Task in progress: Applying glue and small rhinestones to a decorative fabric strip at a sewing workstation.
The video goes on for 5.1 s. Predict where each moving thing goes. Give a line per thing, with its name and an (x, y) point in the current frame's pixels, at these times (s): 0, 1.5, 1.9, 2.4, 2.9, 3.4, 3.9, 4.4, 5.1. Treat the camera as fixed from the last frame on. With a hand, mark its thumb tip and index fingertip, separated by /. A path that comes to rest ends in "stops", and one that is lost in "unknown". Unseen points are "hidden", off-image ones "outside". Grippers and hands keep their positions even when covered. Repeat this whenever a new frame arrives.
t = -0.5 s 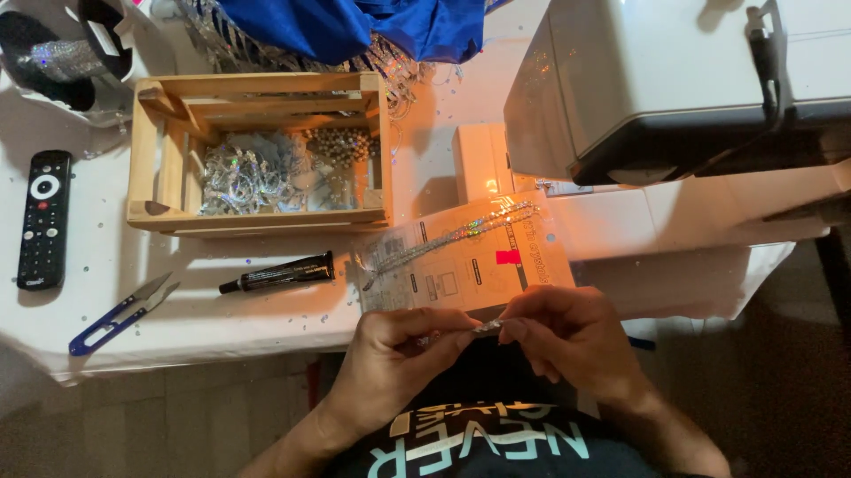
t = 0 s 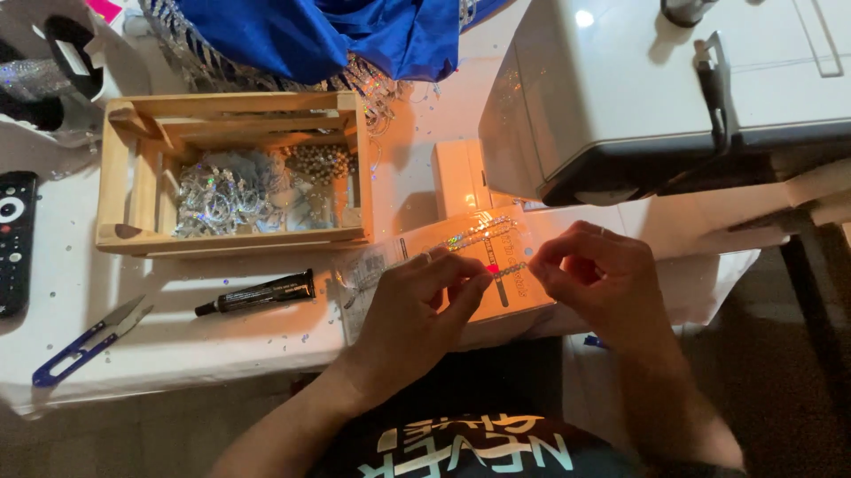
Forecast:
silver sequin strip: (508, 270) (513, 239) (506, 236) (501, 237) (498, 238) (497, 240) (497, 238) (494, 239) (489, 243)
left hand: (485, 277)/(489, 280) (485, 262)/(480, 267) (480, 259)/(480, 267) (471, 273)/(490, 266) (463, 276)/(487, 276) (459, 277)/(487, 273) (463, 276)/(487, 271) (459, 279)/(487, 271) (473, 273)/(490, 273)
right hand: (536, 265)/(538, 269) (535, 244)/(554, 244) (527, 253)/(538, 256) (527, 249)/(544, 251) (541, 253)/(547, 251) (542, 249)/(545, 253) (543, 251)/(545, 254) (549, 251)/(547, 251) (544, 244)/(546, 239)

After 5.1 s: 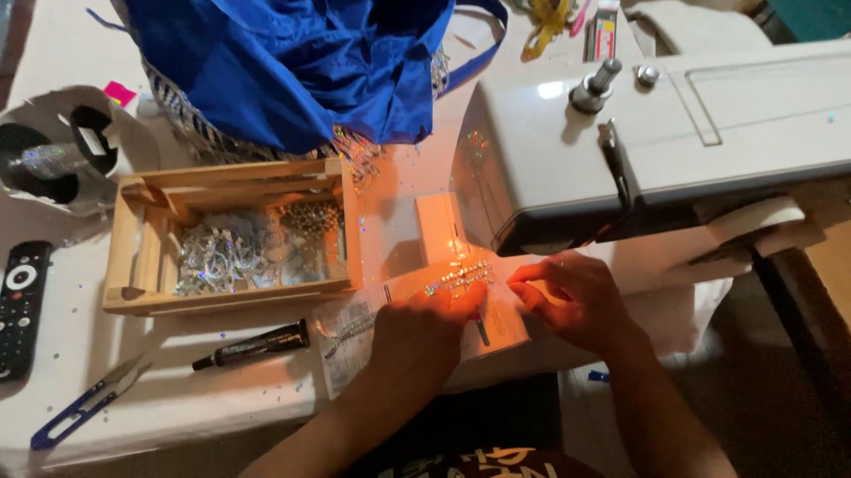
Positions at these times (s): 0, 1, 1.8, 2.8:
silver sequin strip: (465, 288) (465, 283) (437, 299) (471, 284)
left hand: (453, 317)/(467, 316) (455, 314)/(469, 315) (375, 321)/(372, 284) (481, 316)/(476, 305)
right hand: (518, 286)/(519, 282) (511, 286)/(506, 288) (512, 289)/(499, 279) (518, 289)/(512, 282)

